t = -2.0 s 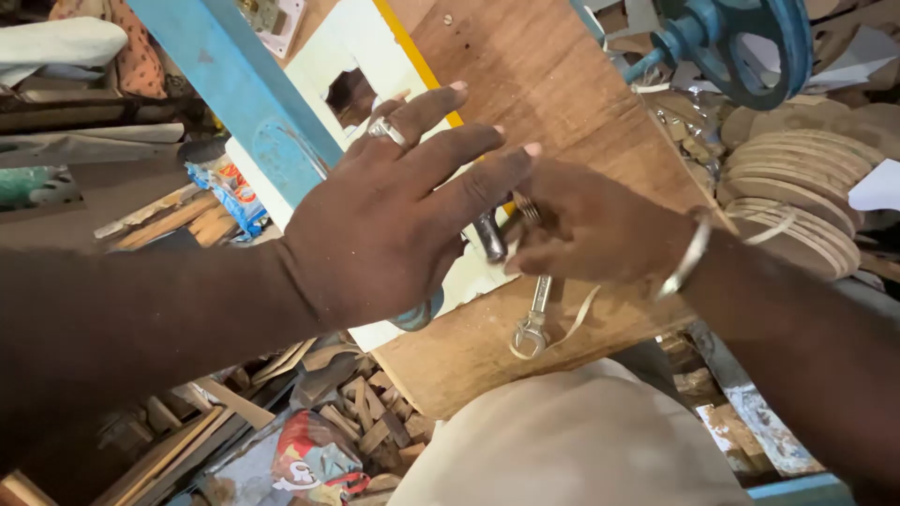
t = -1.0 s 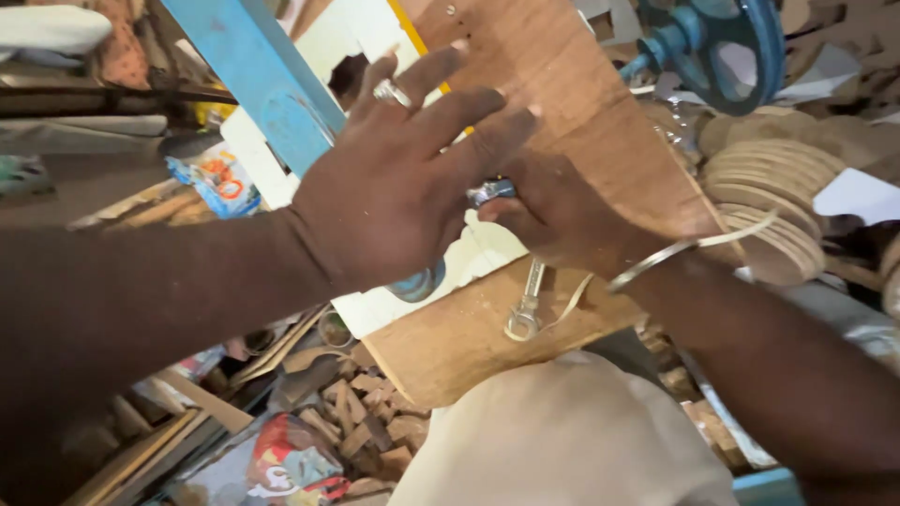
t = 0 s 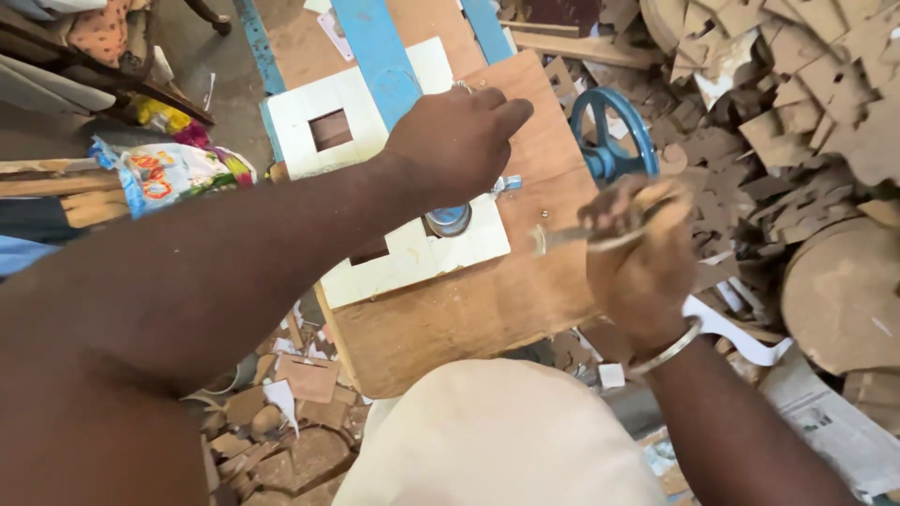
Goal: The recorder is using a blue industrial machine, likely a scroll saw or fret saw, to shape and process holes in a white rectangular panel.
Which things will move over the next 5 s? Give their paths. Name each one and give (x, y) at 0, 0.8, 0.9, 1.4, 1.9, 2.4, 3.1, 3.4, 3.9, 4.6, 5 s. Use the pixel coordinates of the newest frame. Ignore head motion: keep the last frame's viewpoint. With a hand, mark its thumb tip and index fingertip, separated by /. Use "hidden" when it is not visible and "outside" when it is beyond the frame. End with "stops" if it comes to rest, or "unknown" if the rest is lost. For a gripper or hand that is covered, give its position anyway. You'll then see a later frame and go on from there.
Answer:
white rectangular panel with cut-out holes: (385, 171) (385, 171) (385, 171) (385, 171) (385, 171) (385, 171) (411, 181) (417, 218) (418, 220) (423, 233) (423, 224)
silver wrench on a string: (591, 232) (537, 179) (533, 175) (618, 210) (680, 235) hidden hidden hidden hidden hidden hidden
left hand: (497, 143)/(512, 120) (504, 132)/(510, 112) (508, 138)/(510, 115) (533, 123)/(537, 115) (309, 144)/(298, 150) (323, 153)/(327, 157) (330, 144)/(299, 107) (336, 257)/(310, 236) (387, 313)/(317, 251) (407, 339)/(332, 287) (411, 332)/(341, 285)
right hand: (677, 203)/(644, 210) (611, 155)/(602, 159) (603, 131)/(596, 140) outside/(565, 19) (676, 175)/(660, 154) (537, 236)/(542, 220) (555, 213)/(552, 202) (573, 138)/(583, 131) (555, 94)/(541, 90) (546, 99)/(532, 91) (558, 113)/(547, 105)

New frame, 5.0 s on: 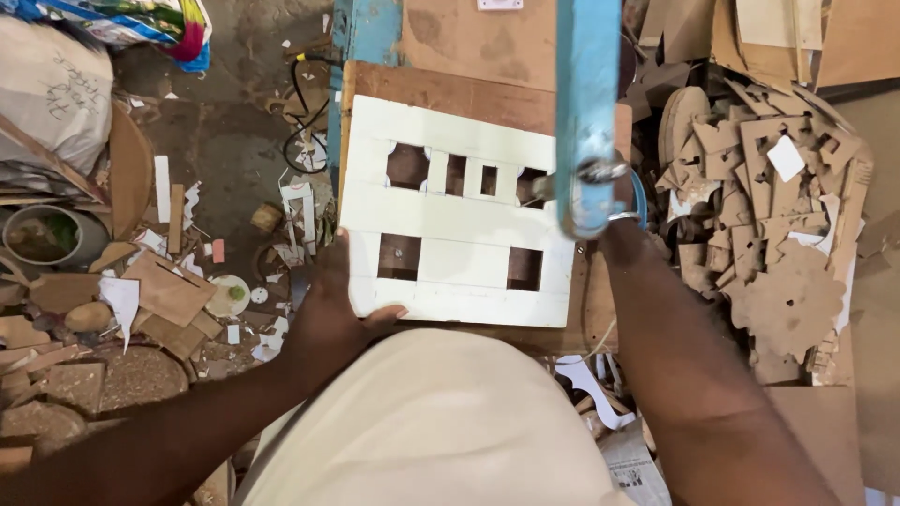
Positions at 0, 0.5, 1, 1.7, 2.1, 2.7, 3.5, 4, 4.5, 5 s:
white rectangular panel with cut-out holes: (461, 215) (458, 223) (448, 206) (455, 190) (466, 185) (477, 167) (467, 152) (470, 151) (474, 147) (477, 149)
left hand: (403, 310)/(342, 229) (402, 321)/(340, 242) (366, 245)/(326, 161) (417, 196)/(393, 177) (443, 148)/(431, 122) (475, 127)/(437, 131) (476, 121)/(448, 123) (481, 111)/(450, 115) (479, 105)/(446, 111) (475, 116)/(443, 126)
right hand: (581, 182)/(572, 169) (582, 186)/(574, 175) (593, 179)/(586, 167) (596, 213)/(603, 201) (580, 259)/(589, 256) (573, 254)/(580, 253) (561, 260)/(568, 262) (560, 260)/(568, 276) (565, 255)/(568, 275) (566, 265)/(572, 263)

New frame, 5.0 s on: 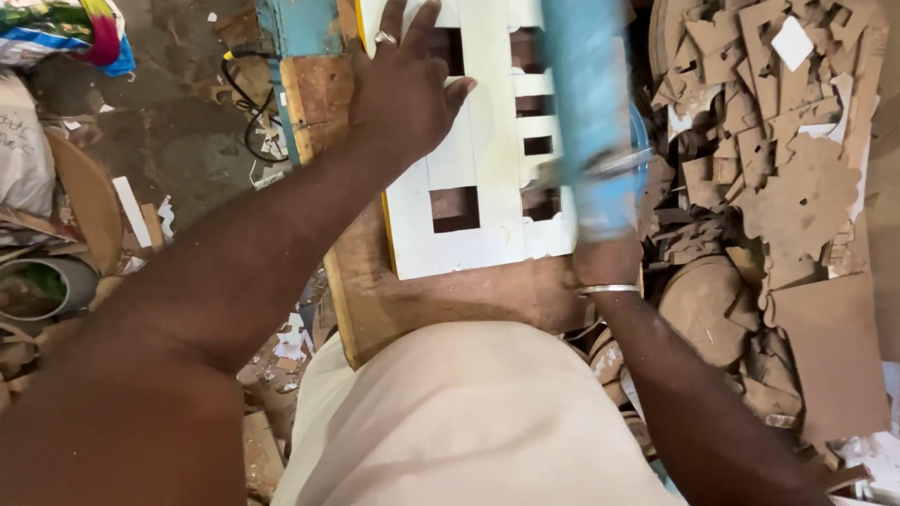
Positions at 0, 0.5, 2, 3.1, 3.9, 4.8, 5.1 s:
white rectangular panel with cut-out holes: (485, 136) (481, 131) (490, 125) (490, 122) (489, 117) (486, 100) (524, 101)
left hand: (468, 84)/(431, 99) (477, 79)/(439, 90) (473, 64)/(434, 90) (474, 58)/(433, 77) (474, 54)/(434, 73) (450, 190)/(429, 134) (449, 160)/(451, 106)
right hand: (585, 222)/(590, 217) (580, 215)/(597, 200) (598, 208)/(597, 208) (599, 193)/(611, 182) (569, 206)/(599, 192) (587, 204)/(601, 185) (580, 212)/(594, 205)

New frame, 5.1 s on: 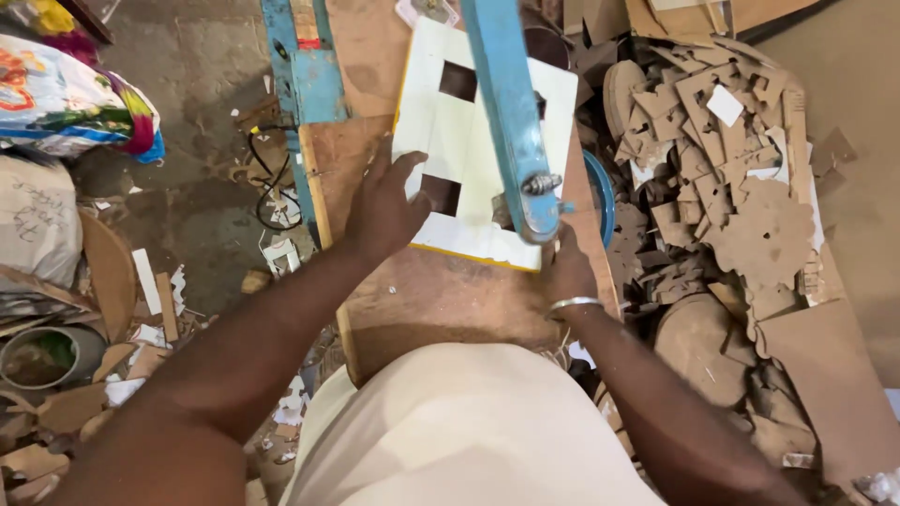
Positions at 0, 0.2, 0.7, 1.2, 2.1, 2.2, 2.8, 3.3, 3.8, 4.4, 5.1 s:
white rectangular panel with cut-out holes: (481, 149) (488, 160) (512, 170) (535, 203) (506, 166) (494, 166) (511, 165) (537, 214) (539, 205) (531, 187) (527, 180)
left hand: (423, 197)/(420, 154) (421, 191)/(423, 149) (452, 145)/(422, 113) (482, 149)/(474, 119) (436, 171)/(403, 129) (427, 180)/(389, 138) (439, 161)/(414, 121) (489, 154)/(495, 133) (497, 163)/(493, 133) (471, 142)/(466, 109) (467, 136)/(461, 99)
right hand: (544, 239)/(557, 233) (533, 250)/(551, 247) (508, 280)/(525, 279) (538, 284)/(553, 278) (560, 226)/(568, 218) (562, 220)/(569, 197) (564, 239)/(575, 217) (534, 298)/(540, 302) (535, 292)/(537, 301) (544, 266)/(547, 271) (545, 263)/(549, 256)

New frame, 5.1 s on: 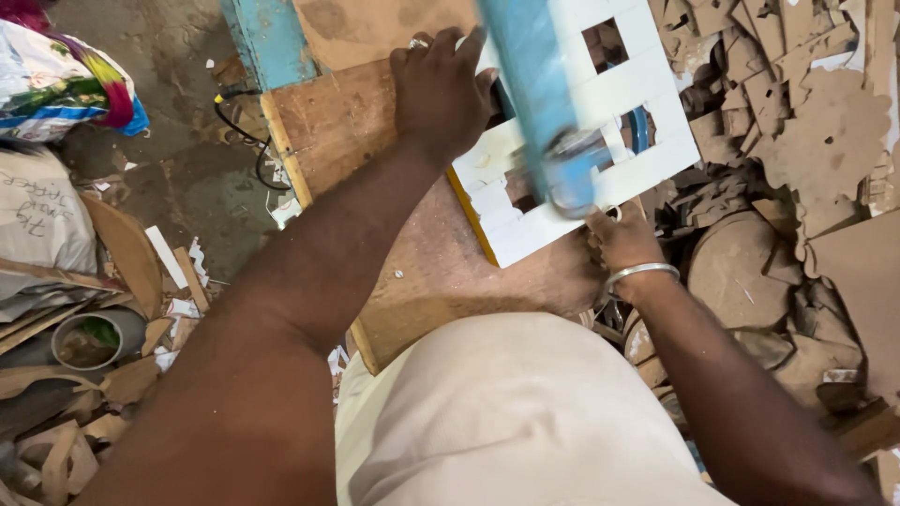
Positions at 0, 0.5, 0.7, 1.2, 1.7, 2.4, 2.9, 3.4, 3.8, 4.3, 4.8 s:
white rectangular panel with cut-out holes: (565, 121) (567, 111) (563, 109) (563, 110) (559, 105) (550, 101) (548, 93) (564, 116) (576, 154) (585, 126) (582, 113)
left hand: (489, 75)/(478, 26) (483, 71)/(465, 22) (468, 84)/(447, 36) (463, 86)/(438, 38) (462, 83)/(436, 37) (451, 91)/(421, 46) (450, 85)/(421, 41) (479, 79)/(473, 22) (474, 137)/(441, 96) (489, 170)/(467, 131) (483, 156)/(461, 119)
right hand: (589, 216)/(593, 206) (600, 203)/(600, 203) (607, 198)/(602, 179) (598, 174)/(602, 171) (608, 172)/(608, 163) (595, 180)/(610, 158) (613, 164)/(610, 153) (603, 211)/(618, 203) (657, 196)/(698, 162) (637, 168)/(676, 119) (639, 145)/(650, 83)

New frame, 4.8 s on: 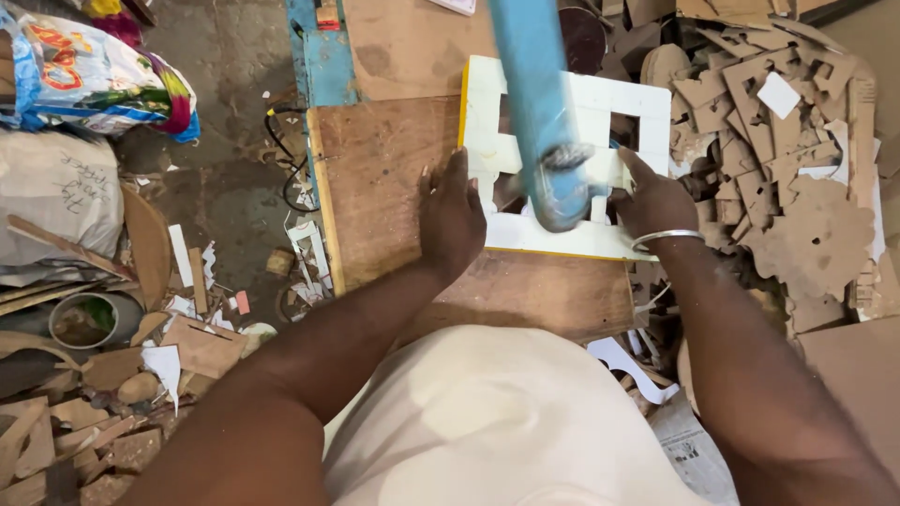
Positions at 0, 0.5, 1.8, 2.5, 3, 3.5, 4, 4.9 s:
white rectangular panel with cut-out holes: (564, 162) (559, 154) (554, 245) (547, 242) (547, 240) (550, 237) (561, 232) (575, 231)
left hand: (475, 185)/(459, 151) (475, 187)/(459, 152) (477, 117)/(480, 110) (479, 108)/(471, 111) (478, 103)/(475, 107) (481, 103)/(475, 105) (478, 109)/(473, 115) (483, 108)/(478, 108)
right hand: (614, 199)/(626, 148) (616, 184)/(623, 133) (565, 344)/(599, 298) (559, 370)/(583, 313) (557, 369)/(586, 313) (565, 364)/(590, 308) (586, 362)/(601, 307) (598, 354)/(616, 301)

